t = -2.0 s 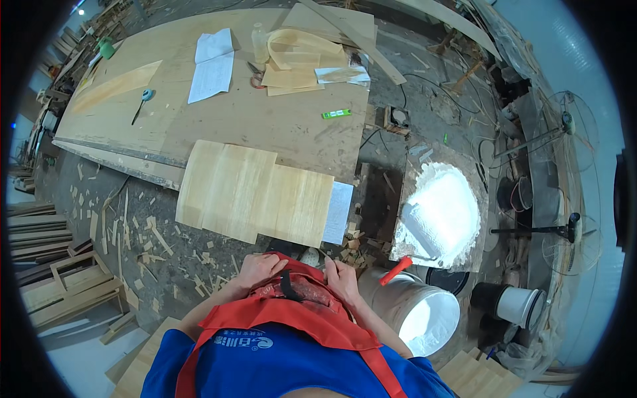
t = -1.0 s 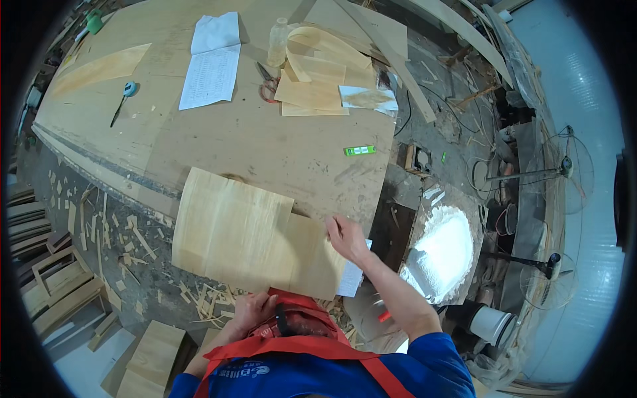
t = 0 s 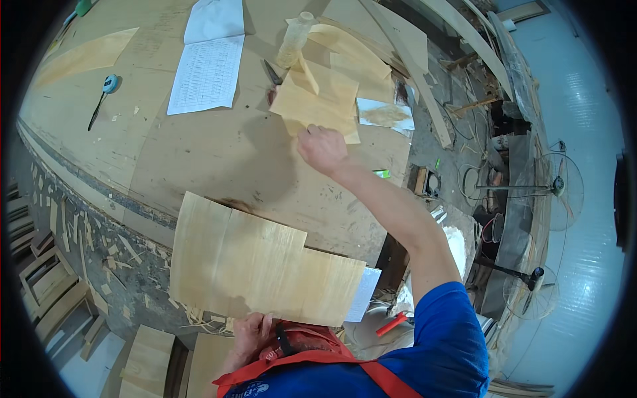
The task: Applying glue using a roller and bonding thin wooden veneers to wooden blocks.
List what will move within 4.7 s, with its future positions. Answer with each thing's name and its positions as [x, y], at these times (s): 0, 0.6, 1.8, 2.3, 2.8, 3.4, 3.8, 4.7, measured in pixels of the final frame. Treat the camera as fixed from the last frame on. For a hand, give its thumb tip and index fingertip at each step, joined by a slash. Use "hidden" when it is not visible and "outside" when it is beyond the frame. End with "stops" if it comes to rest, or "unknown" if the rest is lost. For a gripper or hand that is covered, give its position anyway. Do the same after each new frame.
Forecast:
rectangular veneer sheet: [317, 107] [364, 120] [379, 242] [374, 220] [348, 166] [384, 150] [375, 146] [374, 240]
long curled veneer strip: [317, 35] [319, 43] [314, 48] [314, 48] [314, 48] [314, 48] [305, 60] [298, 71]
left hand: [270, 317]/[262, 326] [274, 265]/[271, 266] [356, 251]/[349, 246] [347, 228]/[342, 229] [317, 188]/[315, 191] [311, 169]/[311, 169] [319, 163]/[319, 159] [348, 267]/[348, 253]
right hand: [305, 144]/[306, 139] [398, 93]/[390, 93] [410, 225]/[405, 219] [403, 202]/[398, 198] [376, 147]/[373, 147] [402, 130]/[398, 127] [385, 126]/[378, 118] [410, 230]/[402, 218]

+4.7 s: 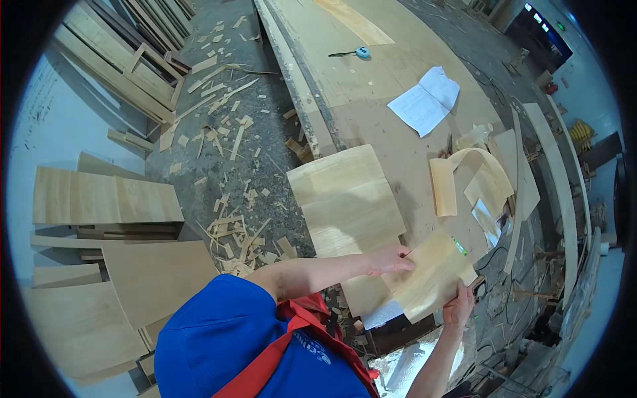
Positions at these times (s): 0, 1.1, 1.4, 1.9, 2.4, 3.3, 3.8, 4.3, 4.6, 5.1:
rectangular veneer sheet: [433, 276] [481, 217] [475, 202] stops
squarish pale veneer sheet: [299, 151] [299, 151] [299, 151] [299, 151] [299, 151] [322, 160] [262, 140] [234, 108] [239, 107] [274, 189]
left hand: [413, 267]/[416, 264] [354, 257]/[352, 264] [293, 281]/[283, 293] [238, 219]/[244, 225] [194, 149]/[193, 158] [196, 182]/[195, 180] [200, 165]/[199, 167] [217, 101]/[227, 110] [220, 104]/[228, 106] [252, 162]/[263, 165]
right hand: [461, 281]/[461, 272] [498, 208]/[500, 207] [451, 208]/[451, 206] [308, 190]/[308, 205] [244, 148]/[242, 160] [318, 157]/[320, 162] [267, 136]/[268, 139] [236, 110]/[243, 111] [243, 108]/[247, 109] [261, 218]/[271, 214]

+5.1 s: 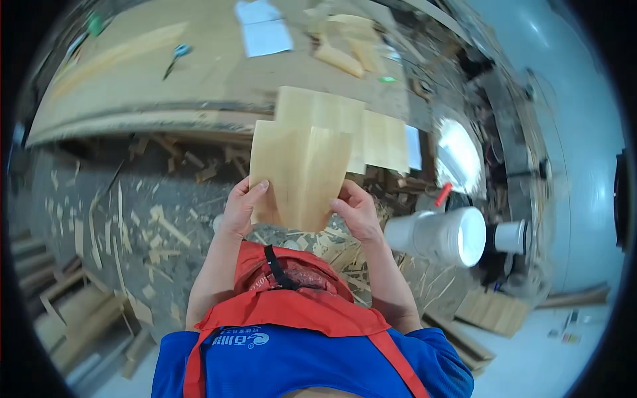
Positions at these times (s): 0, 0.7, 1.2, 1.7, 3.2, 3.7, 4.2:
squarish pale veneer sheet: [299, 175] [387, 157] [394, 146] [394, 141] [391, 146] stops
left hand: [265, 182]/[270, 175] [360, 157]/[362, 157] [373, 147]/[371, 146] [380, 142]/[373, 140] [374, 146]/[368, 146] stops
right hand: [330, 193]/[327, 184] [409, 173]/[404, 176] [410, 159]/[406, 161] [411, 158]/[407, 162] [411, 167]/[409, 173] [408, 168]/[407, 175] [411, 174]/[407, 182]

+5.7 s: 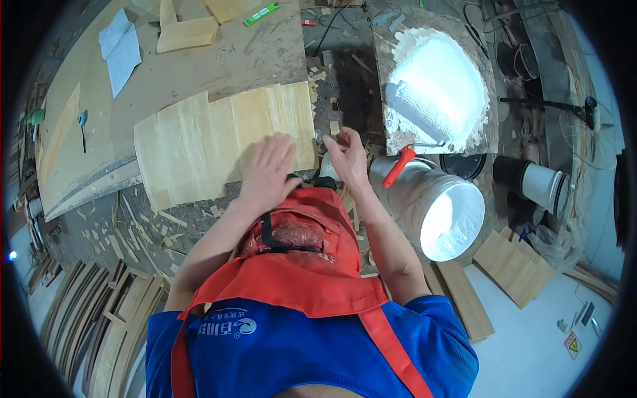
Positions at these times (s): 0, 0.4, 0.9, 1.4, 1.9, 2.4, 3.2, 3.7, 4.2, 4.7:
squarish pale veneer sheet: [273, 127] [277, 128] [280, 130] [280, 130] [283, 131] [284, 126] [289, 133] stops
long wooden straightedge board: hidden hidden hidden hidden hidden outside outside outside outside [226, 49]
left hand: [294, 176]/[288, 142] [305, 187]/[304, 150] [306, 188]/[305, 151] [307, 188]/[305, 153] [286, 177]/[275, 149] [284, 185]/[276, 170] [218, 83]/[208, 80] [231, 79]/[216, 78] [225, 84]/[210, 84] [211, 34]/[224, 42]
right hand: [327, 140]/[342, 133] [299, 132]/[327, 97] [304, 80]/[324, 57] [293, 114]/[287, 88] [315, 209]/[303, 191] [322, 179]/[332, 183] outside outside outside [265, 195]/[295, 171]

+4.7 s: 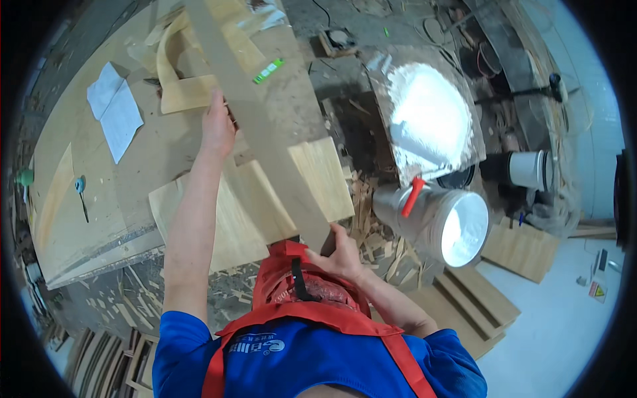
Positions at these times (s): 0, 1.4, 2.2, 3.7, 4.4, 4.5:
long wooden straightedge board: [249, 111] [288, 147] [288, 153] [284, 122] [282, 110] [283, 111]
thin metal knife blade: hidden hidden hidden [360, 93] [343, 47] [344, 48]
left hand: [225, 95]/[237, 103] [286, 136]/[260, 121] [286, 134]/[261, 119] [316, 228]/[299, 171] stops
right hand: [310, 249]/[331, 221] [317, 266]/[329, 254] [316, 266]/[330, 256] [365, 90]/[361, 96] [346, 47]/[348, 52] [347, 51]/[349, 56]

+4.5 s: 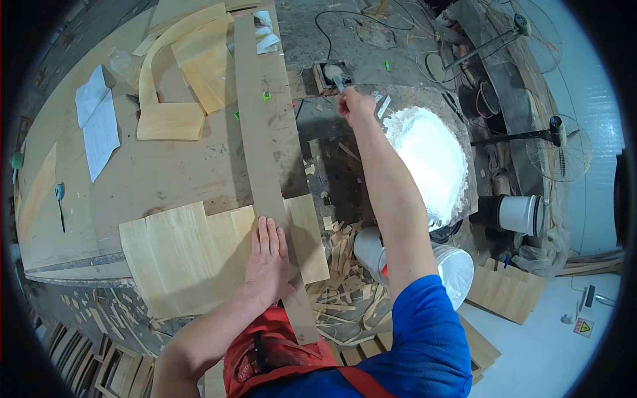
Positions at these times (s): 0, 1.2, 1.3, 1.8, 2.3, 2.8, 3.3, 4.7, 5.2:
long wooden straightedge board: [261, 159] [262, 183] [262, 184] [265, 189] [267, 198] [267, 178] [274, 156] [269, 85] hidden
thin metal knife blade: [339, 85] [284, 207] [284, 207] [283, 212] [301, 279] [319, 297] [357, 286] [345, 75] hidden
left hand: [290, 281]/[276, 229] [286, 282]/[274, 223] [286, 282]/[275, 223] [286, 281]/[275, 224] [287, 282]/[275, 222] [290, 281]/[276, 222] [272, 301]/[251, 272] [257, 306]/[240, 291] [296, 296]/[288, 277]
right hand: [342, 89]/[344, 95] [291, 226]/[293, 210] [288, 226]/[291, 210] [290, 235]/[289, 219] [311, 298]/[307, 283] [319, 310]/[323, 306] [353, 298]/[353, 296] [347, 82]/[353, 83] [317, 261]/[316, 257]

